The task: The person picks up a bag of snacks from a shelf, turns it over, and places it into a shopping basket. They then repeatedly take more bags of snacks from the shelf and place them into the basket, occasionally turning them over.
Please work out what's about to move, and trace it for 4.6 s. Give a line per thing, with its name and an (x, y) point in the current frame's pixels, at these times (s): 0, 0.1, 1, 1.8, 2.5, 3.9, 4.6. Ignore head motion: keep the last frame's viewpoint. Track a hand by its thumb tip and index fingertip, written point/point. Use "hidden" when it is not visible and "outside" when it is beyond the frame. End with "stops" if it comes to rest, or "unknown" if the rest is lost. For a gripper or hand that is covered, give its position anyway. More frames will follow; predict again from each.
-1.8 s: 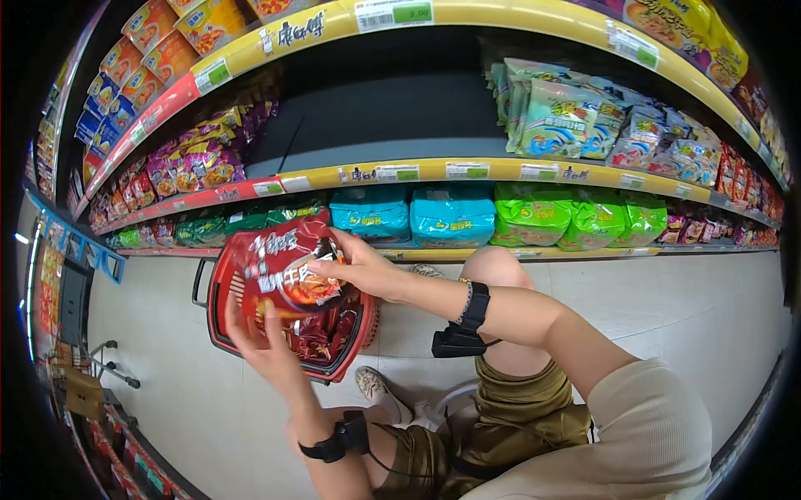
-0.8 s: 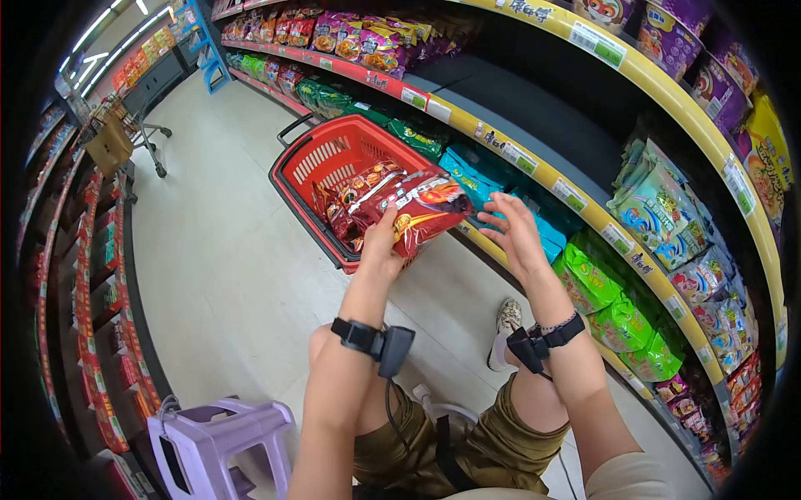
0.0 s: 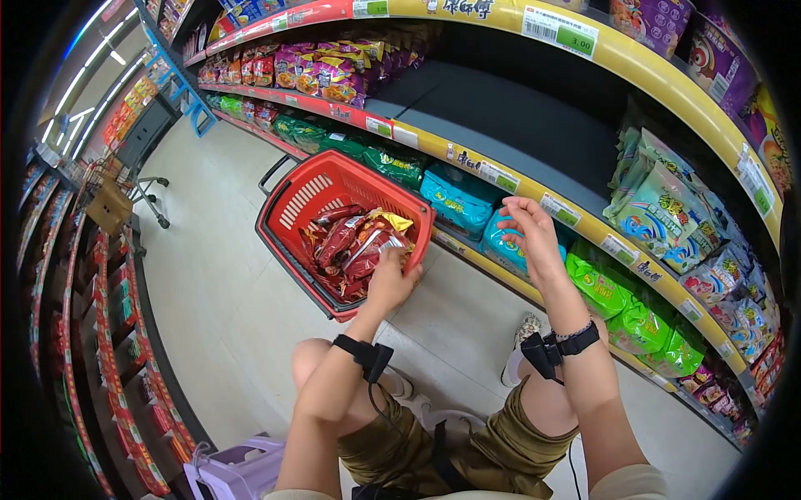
dark red snack bag: (376, 254) (373, 251) (526, 374) stops
red shopping basket: (344, 232) (343, 233) (424, 297) (452, 323) (454, 332) stops
light green snack bag: (658, 215) (658, 215) (659, 210) (669, 229) (584, 303) (497, 270) (500, 267)
left hand: (418, 269)/(403, 250) (416, 285)/(402, 267) (501, 383)/(504, 348) (539, 400)/(539, 365) (546, 336)/(553, 320) (443, 290)/(459, 271) (447, 285)/(458, 266)

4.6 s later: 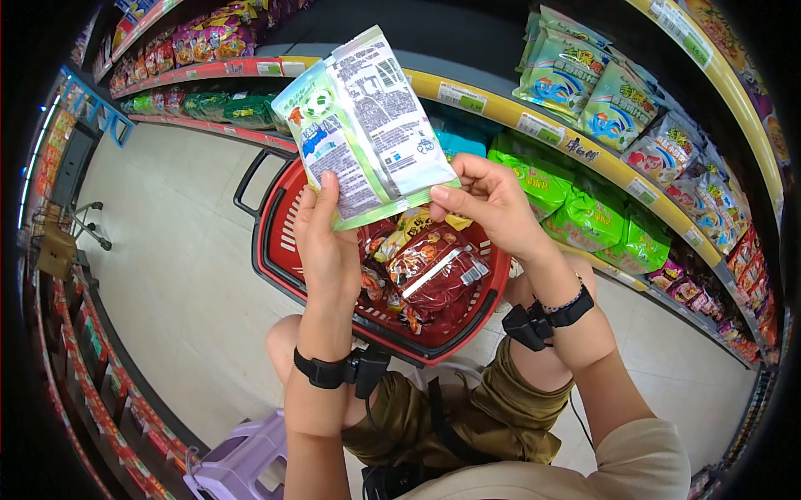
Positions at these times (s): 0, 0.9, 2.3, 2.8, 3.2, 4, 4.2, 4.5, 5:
light green snack bag: (364, 130) (444, 248) (426, 255) stops
light green snack bag: (561, 72) (561, 72) (392, 132) (372, 123) (387, 133) (417, 190) (423, 215) (422, 216) (398, 221)
light green snack bag: (619, 109) (619, 109) (619, 109) (619, 109) (619, 109) (619, 109) (619, 109) (626, 104) (414, 122)
left hand: (322, 174)/(338, 157) (434, 263)/(418, 221) (351, 157)/(372, 153) (334, 150)/(355, 146) (341, 153)/(365, 152) (391, 190)/(399, 195) (408, 226)/(399, 200) (414, 224)/(398, 184) (361, 163)/(382, 161)
right hand: (437, 193)/(438, 197) (554, 114)/(568, 90) (460, 125)/(446, 97) (459, 159)/(451, 164) (455, 167)/(450, 167) (531, 111)/(539, 104) (561, 104)/(583, 86) (559, 100)/(602, 85) (456, 152)/(464, 96)

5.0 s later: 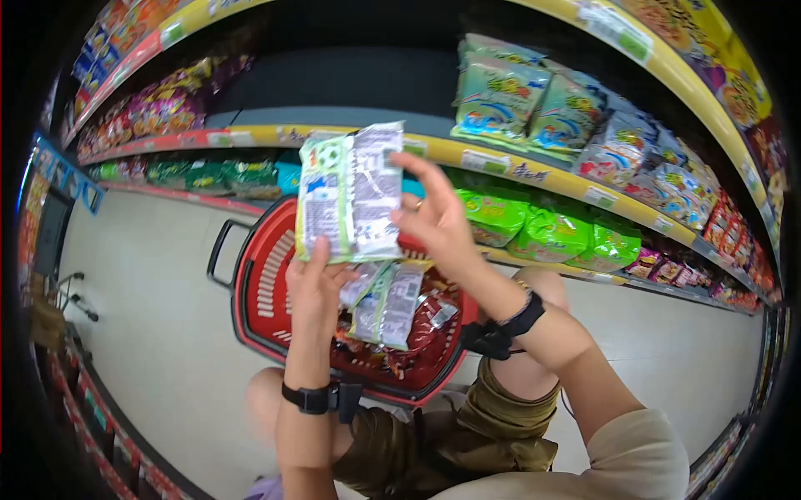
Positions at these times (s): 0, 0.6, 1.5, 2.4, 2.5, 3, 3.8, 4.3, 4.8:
light green snack bag: (352, 194) (300, 193) (316, 213) hidden hidden hidden hidden hidden hidden
light green snack bag: (498, 100) (498, 100) (498, 100) (501, 96) (499, 94) (421, 126) (310, 201) (336, 209) (359, 211)
left hand: (311, 239)/(331, 231) (290, 241)/(298, 231) (305, 249)/(302, 234) (474, 111)/(449, 88) (473, 105)/(454, 86) (390, 153)/(367, 115) (291, 213)/(316, 199) (317, 224)/(333, 208) (336, 229)/(345, 213)
right hand: (393, 220)/(395, 159) (351, 240)/(353, 219) (365, 248)/(367, 220) (493, 122)/(517, 108) (490, 124)/(513, 109) (454, 145)/(462, 120) (368, 213)/(370, 181) (391, 210)/(388, 207) (405, 211)/(403, 215)

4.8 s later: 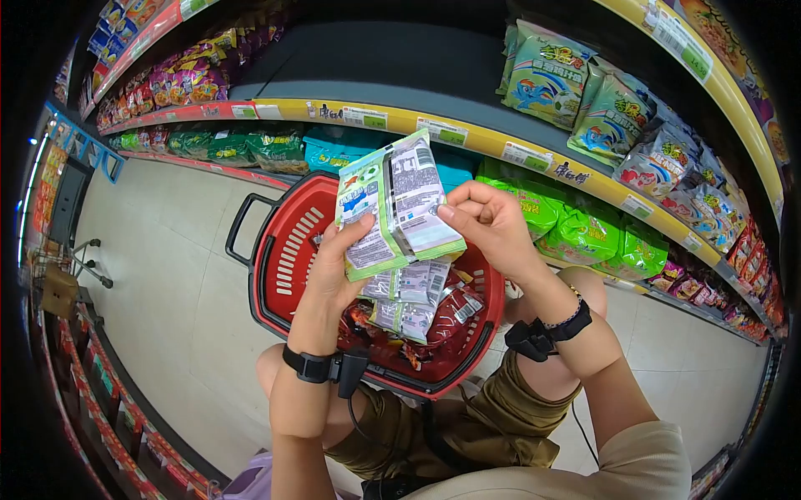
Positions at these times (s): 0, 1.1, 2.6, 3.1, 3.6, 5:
light green snack bag: (396, 204) hidden (398, 267) (398, 267) (398, 267) hidden
light green snack bag: (547, 75) (539, 73) (336, 171) (362, 186) (353, 180) hidden
light green snack bag: hidden hidden (538, 77) (538, 77) (538, 77) (571, 50)
left hand: (367, 219)/(377, 199) (530, 84)/(517, 84) (310, 198)/(321, 186) (320, 202)/(338, 191) (315, 204)/(334, 191) (512, 67)/(508, 63)
right hand: (445, 206)/(441, 210) (549, 106)/(562, 97) (436, 216)/(434, 222) (434, 228)/(428, 233) (434, 241)/(430, 241) (561, 101)/(564, 93)

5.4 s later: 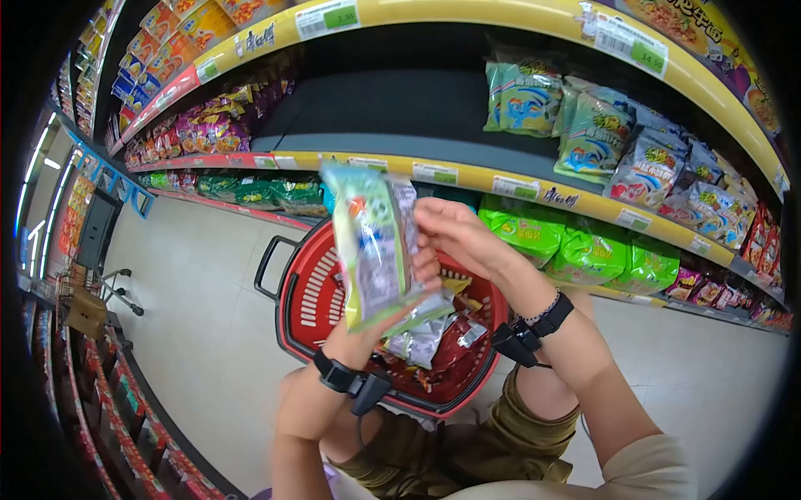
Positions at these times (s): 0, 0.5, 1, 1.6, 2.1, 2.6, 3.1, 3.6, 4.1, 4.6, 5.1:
light green snack bag: (373, 244) (390, 249) (401, 248) (407, 299) (402, 282) (398, 290) (401, 296) (413, 343) stops
light green snack bag: (523, 97) (523, 97) (523, 97) (523, 97) (523, 97) (517, 97) (489, 92) (330, 211) (339, 217) (349, 221) (406, 270)
left hand: (379, 235)/(420, 243) (362, 255)/(378, 247) (375, 259)/(385, 248) (387, 295)/(369, 249) (425, 341)/(433, 320) (439, 322)/(439, 309) (430, 298)/(428, 270) (337, 246)/(331, 224) (332, 245)/(341, 228) (342, 248)/(348, 232) (388, 281)/(368, 238)
right hand: (419, 213)/(408, 216) (418, 210)/(422, 216) (430, 200)/(426, 216) (426, 272)/(444, 277) (488, 150)/(499, 132) (491, 137)/(505, 115) (465, 157)/(489, 114) (403, 237)/(407, 221) (406, 244)/(408, 235) (408, 249)/(416, 236) (450, 285)/(455, 280)

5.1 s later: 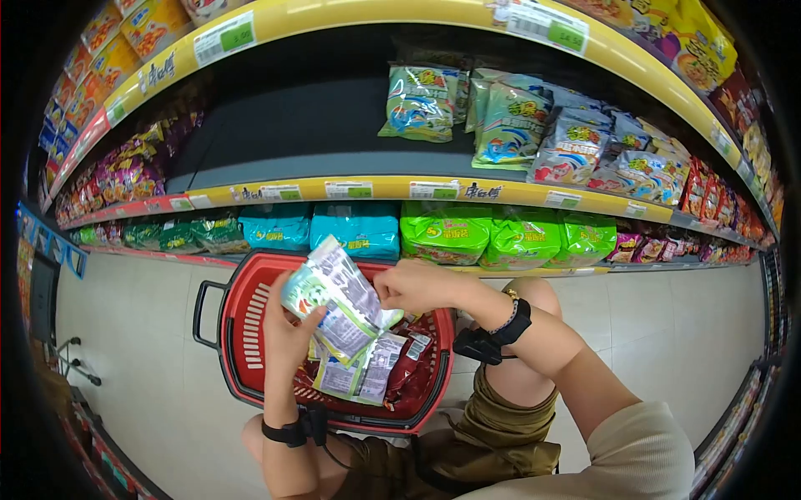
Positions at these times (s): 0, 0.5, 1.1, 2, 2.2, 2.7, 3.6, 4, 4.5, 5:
light green snack bag: (334, 297) (372, 314) hidden hidden hidden hidden hidden hidden hidden hidden
light green snack bag: (512, 127) (515, 120) (320, 224) (308, 253) (310, 253) (314, 252) (316, 323) (295, 327) hidden hidden
light green snack bag: hidden hidden (503, 111) (503, 111) (503, 111) (503, 111) (503, 111) (503, 111) (503, 111) (477, 120)
left hand: (321, 310)/(292, 270) (385, 331)/(370, 306) (287, 287)/(314, 270) (284, 283)/(284, 280) (287, 283)/(285, 280) (290, 285)/(291, 274) (342, 369)/(300, 311) (320, 367)/(293, 321) (358, 330)/(345, 290) (381, 323)/(371, 288)
right hand: (384, 302)/(388, 297) (456, 165)/(488, 125) (372, 258)/(357, 214) (354, 275)/(346, 268) (357, 270)/(350, 269) (363, 267)/(363, 275) (343, 343)/(340, 289) (312, 329)/(304, 287) (431, 151)/(453, 124) (437, 167)/(480, 120)

